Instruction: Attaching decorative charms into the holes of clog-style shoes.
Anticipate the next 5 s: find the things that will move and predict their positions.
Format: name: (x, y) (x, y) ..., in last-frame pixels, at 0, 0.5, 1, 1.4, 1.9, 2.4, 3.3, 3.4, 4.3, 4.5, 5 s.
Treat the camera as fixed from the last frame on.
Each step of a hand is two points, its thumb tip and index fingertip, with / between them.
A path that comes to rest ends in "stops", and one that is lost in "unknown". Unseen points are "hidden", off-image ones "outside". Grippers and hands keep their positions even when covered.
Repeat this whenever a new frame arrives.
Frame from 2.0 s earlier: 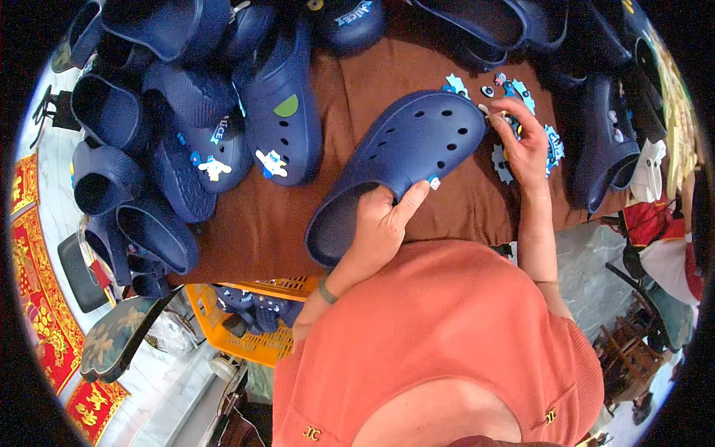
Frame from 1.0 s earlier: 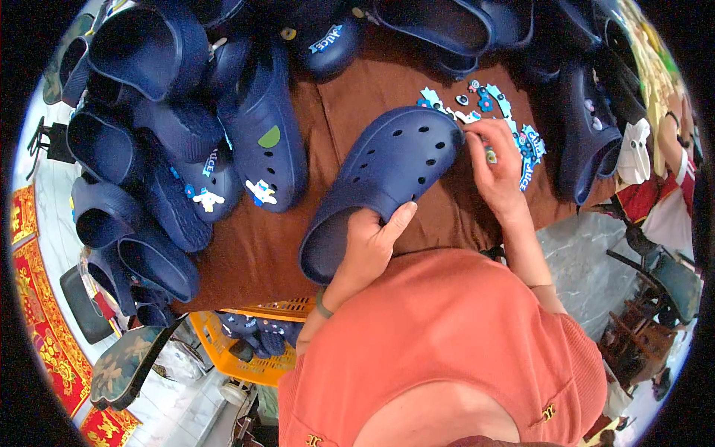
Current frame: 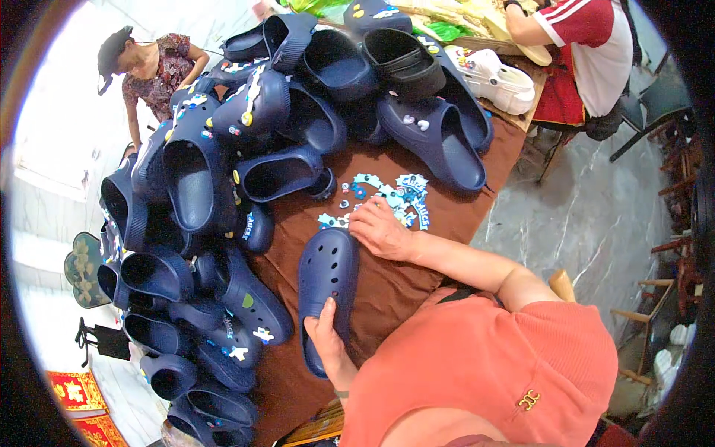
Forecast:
navy blue clog: (327, 293) (326, 294) (326, 289) (328, 298) (349, 316) (354, 322) (369, 315) (369, 314) (366, 312) (355, 326) (353, 328)
white and blue cartoon charm: hidden hidden hidden hidden hidden hidden hidden hidden (385, 255) (386, 270) (381, 264)
left hand: (329, 300)/(331, 292) (318, 296)/(318, 286) (317, 291)/(319, 283) (327, 296)/(327, 288) (378, 321)/(371, 326) (360, 330)/(364, 312) (363, 342)/(365, 339) (364, 340)/(369, 340) (373, 338)/(375, 328) (348, 352)/(361, 340) (370, 329)/(375, 317)
right hand: (356, 235)/(351, 229) (343, 235)/(341, 229) (347, 229)/(342, 224) (353, 234)/(349, 232) (360, 228)/(358, 225) (340, 208)/(338, 203) (375, 185)/(371, 182) (373, 197)/(360, 190) (392, 261)/(379, 251) (396, 275)/(384, 269) (395, 261)/(379, 259)

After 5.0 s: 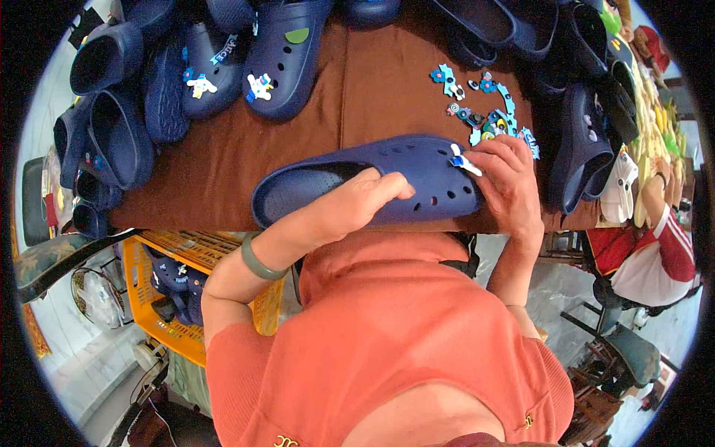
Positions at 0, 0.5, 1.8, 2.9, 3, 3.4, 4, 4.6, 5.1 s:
navy blue clog: (374, 182) (363, 163) (372, 158) (366, 139) (363, 138) (359, 140) (356, 138) (359, 136) (364, 135)
white and blue cartoon charm: (464, 162) (454, 138) (455, 141) (442, 107) (443, 107) (443, 105) (439, 103) (433, 102) (426, 104)
round yellow charm: hidden hidden hidden (491, 142) (481, 141) (434, 134) (429, 129) (428, 123) (418, 139)
left hand: (394, 203)/(407, 197) (387, 183)/(405, 173) (389, 171)/(399, 175) (372, 141)/(379, 144) (374, 143)/(382, 146) (373, 150)/(389, 146) (373, 144)/(388, 134) (365, 145)/(378, 144) (348, 136)/(359, 135)
right hand: (475, 175)/(472, 156) (478, 154)/(464, 131) (461, 159)/(442, 127) (488, 147)/(495, 135) (476, 151)/(483, 135) (441, 145)/(440, 119) (439, 151)/(443, 114) (430, 131)/(434, 118) (412, 151)/(424, 130)

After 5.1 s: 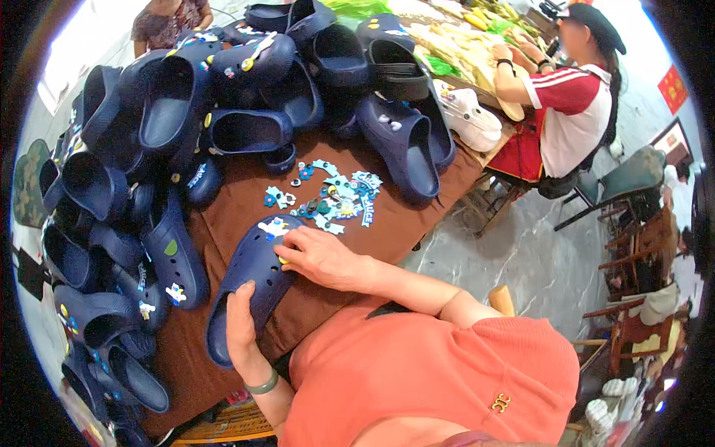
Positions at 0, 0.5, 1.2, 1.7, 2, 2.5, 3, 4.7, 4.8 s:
navy blue clog: (255, 282) (256, 283) (244, 296) (245, 296) (245, 297) (250, 290) (256, 284) (243, 296) (244, 296)
round yellow charm: (284, 258) (315, 222) (293, 248) (291, 246) (290, 248) (286, 252) (287, 251) hidden hidden
teal charm: hidden hidden hidden hidden hidden hidden (325, 205) (282, 276) (281, 276)
left hand: (245, 290)/(253, 283) (266, 279)/(277, 274) (258, 276)/(271, 266) (261, 276)/(274, 266) (260, 274)/(275, 277) (256, 284)/(266, 283) (251, 283)/(264, 287) (253, 276)/(267, 291) (253, 272)/(268, 291)
right hand: (287, 269)/(280, 251) (317, 227)/(308, 215) (310, 245)/(290, 239) (303, 243)/(290, 235) (298, 246)/(287, 239) (292, 256)/(290, 246) (357, 197)/(356, 193) (290, 274)/(282, 268) (288, 274)/(282, 266)

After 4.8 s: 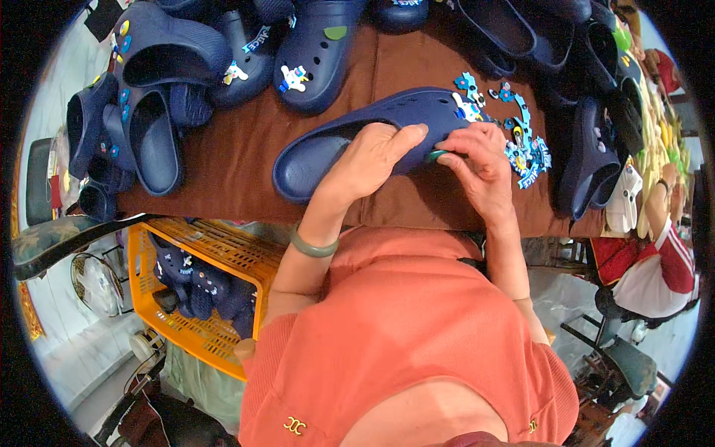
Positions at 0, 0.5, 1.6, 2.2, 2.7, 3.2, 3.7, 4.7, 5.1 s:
navy blue clog: (378, 137) (380, 137) (393, 139) (387, 149) (379, 148) (378, 144) (403, 146) (376, 147) (374, 148)
white and blue cartoon charm: (468, 108) (464, 104) (470, 117) hidden hidden hidden (480, 135) hidden hidden
round yellow charm: hidden hidden (462, 146) (473, 171) (472, 170) (470, 169) (469, 168) hidden hidden
teal charm: (437, 154) (433, 150) (432, 162) (446, 192) (445, 187) (439, 179) (441, 187) (444, 185) hidden
small pink and blue charm: hidden hidden hidden (469, 125) (426, 112) (417, 108) (422, 117) (428, 113) (430, 112)
small pale oval charm: (493, 94) (493, 94) (493, 94) (493, 94) (493, 94) (493, 94) (493, 94) (436, 129) (411, 136)
left hand: (419, 126)/(401, 154) (416, 163)/(411, 153) (420, 174)/(413, 162) (440, 201)/(441, 179) (438, 197)/(428, 187) (435, 189)/(416, 187) (432, 199)/(431, 180) (437, 194)/(423, 188) (439, 200)/(423, 193)
right hand: (440, 158)/(443, 147) (439, 150)/(450, 141) (515, 130)/(512, 118) (470, 131)/(476, 120) (444, 134)/(436, 121) (434, 126)/(424, 115) (506, 93)/(503, 88) (453, 129)/(453, 126) (432, 134)/(424, 134)

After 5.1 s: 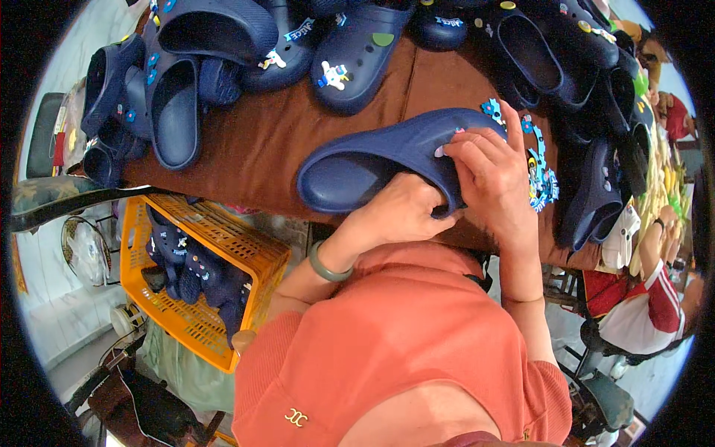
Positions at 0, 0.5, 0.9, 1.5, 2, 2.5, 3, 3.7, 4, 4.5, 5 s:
navy blue clog: (402, 156) (400, 150) (398, 151) (412, 145) (445, 49) (562, 37) (604, 1) outside (594, 2) stops
black clog with heel strap: (636, 159) (636, 159) (636, 159) (636, 159) (636, 159) (636, 159) (636, 159) (636, 159) (636, 159) (641, 151) (661, 190)
round yellow charm: hidden hidden hidden hidden outside (628, 17) hidden hidden hidden hidden hidden
teal charm: hidden hidden hidden hidden (420, 50) (619, 35) hidden hidden hidden hidden hidden
small pink and blue charm: (459, 131) (448, 121) hidden hidden hidden outside hidden hidden hidden hidden hidden
small pale oval charm: (440, 151) (427, 137) (419, 132) (405, 118) (476, 48) outside hidden hidden hidden hidden hidden
left hand: (456, 215)/(441, 207) (454, 196)/(431, 190) (452, 186)/(426, 181) (431, 170)/(416, 165) (423, 75)/(432, 58) (447, 113)/(456, 104) (452, 149)/(441, 140) (451, 152)/(443, 139) (447, 152)/(440, 139) (448, 153)/(444, 141) (473, 159)/(471, 149)
right hand: (461, 152)/(455, 152) (452, 165)/(437, 139) (447, 141)/(432, 131) (456, 132)/(453, 120) (386, 175)/(441, 102) (555, 81)/(560, 56) (620, 22)/(607, 17) (577, 9)/outside (615, 70)/(636, 65) (630, 150)/(637, 147) (656, 233)/(674, 235)

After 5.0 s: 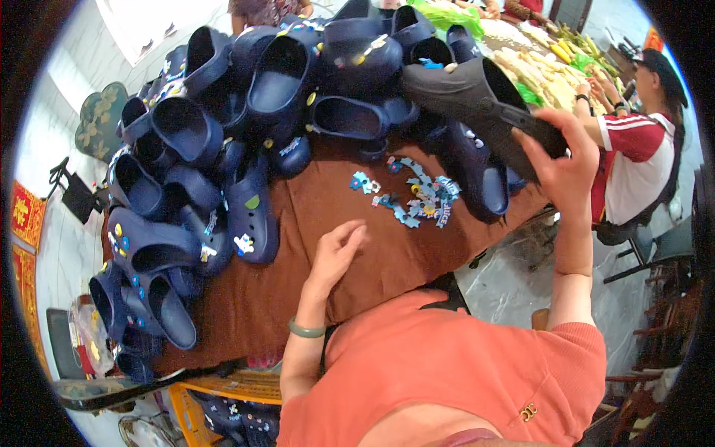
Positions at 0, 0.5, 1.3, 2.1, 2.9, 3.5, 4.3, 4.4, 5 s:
black clog with heel strap: (483, 106) (330, 229) (339, 252) (321, 252) (313, 260) (311, 262) (314, 265) stops
blue and white lettered charm: (431, 65) (312, 174) (344, 189) (345, 203) (353, 222) (353, 223) hidden hidden hidden
blue flower charm: hidden (303, 186) (333, 199) (329, 210) (332, 221) (332, 222) (339, 223) (340, 224) hidden
left hand: (363, 230)/(363, 223) (329, 253)/(314, 215) (336, 269)/(326, 243) (312, 274)/(288, 247) (324, 262)/(328, 251) (322, 247)/(334, 248) (332, 254)/(338, 249) (332, 254)/(337, 250) (332, 254)/(337, 261)
right hand: (521, 135)/(536, 113) (363, 308)/(334, 296) (373, 276)/(367, 270) (354, 213)/(347, 193) (365, 196)/(361, 186) (346, 227)/(348, 216) (356, 230)/(343, 199) (354, 238)/(336, 212) (326, 220)/(332, 218)

